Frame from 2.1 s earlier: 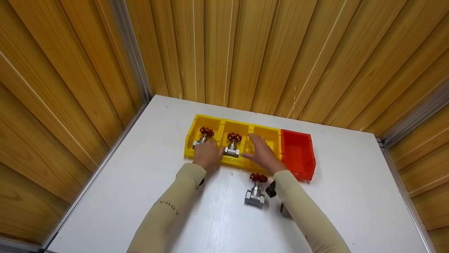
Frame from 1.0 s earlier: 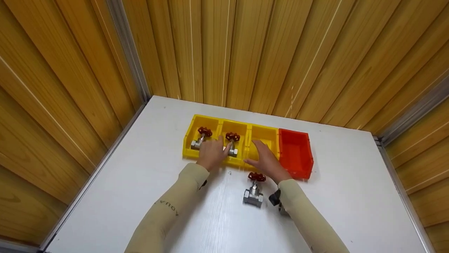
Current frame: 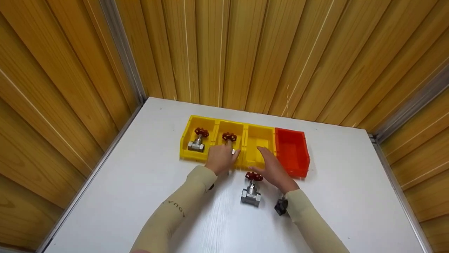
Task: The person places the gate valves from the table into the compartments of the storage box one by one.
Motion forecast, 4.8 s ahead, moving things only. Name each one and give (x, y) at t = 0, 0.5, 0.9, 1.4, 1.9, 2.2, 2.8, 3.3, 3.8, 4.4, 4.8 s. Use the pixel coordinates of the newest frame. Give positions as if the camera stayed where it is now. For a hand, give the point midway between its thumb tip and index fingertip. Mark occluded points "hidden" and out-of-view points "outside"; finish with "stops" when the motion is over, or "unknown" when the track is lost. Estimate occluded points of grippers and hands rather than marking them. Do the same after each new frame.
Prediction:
left hand: (239, 150) (241, 153) (243, 153) (245, 153) (247, 156) stops
right hand: (256, 159) (257, 163) (257, 167) (257, 173) (256, 179) (256, 182) (257, 188) stops

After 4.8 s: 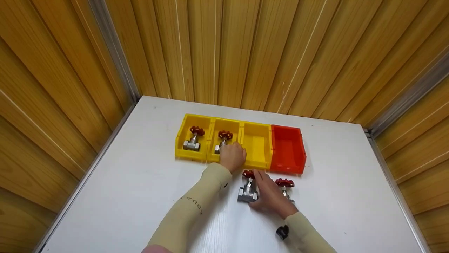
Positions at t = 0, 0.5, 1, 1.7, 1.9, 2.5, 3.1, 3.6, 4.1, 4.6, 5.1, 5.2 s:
metal gate valve with red handwheel: (249, 187) (250, 186) (249, 186) (251, 182) (252, 179) (254, 171) (255, 166) (256, 162) (256, 158) (257, 156) stops
right hand: (254, 189) (254, 188) (254, 186) (256, 182) (257, 180) (258, 172) (260, 167) (261, 163) (262, 160) (262, 157) stops

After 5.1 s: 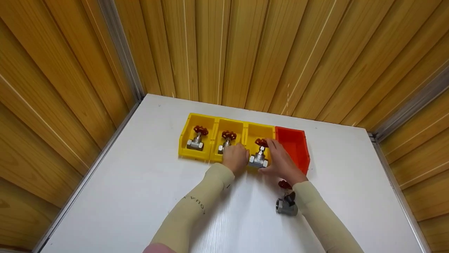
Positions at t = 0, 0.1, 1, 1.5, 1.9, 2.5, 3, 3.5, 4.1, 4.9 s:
right hand: (265, 156) (265, 156) (265, 153) (265, 152) (265, 151) (265, 149) (265, 148) (263, 147) stops

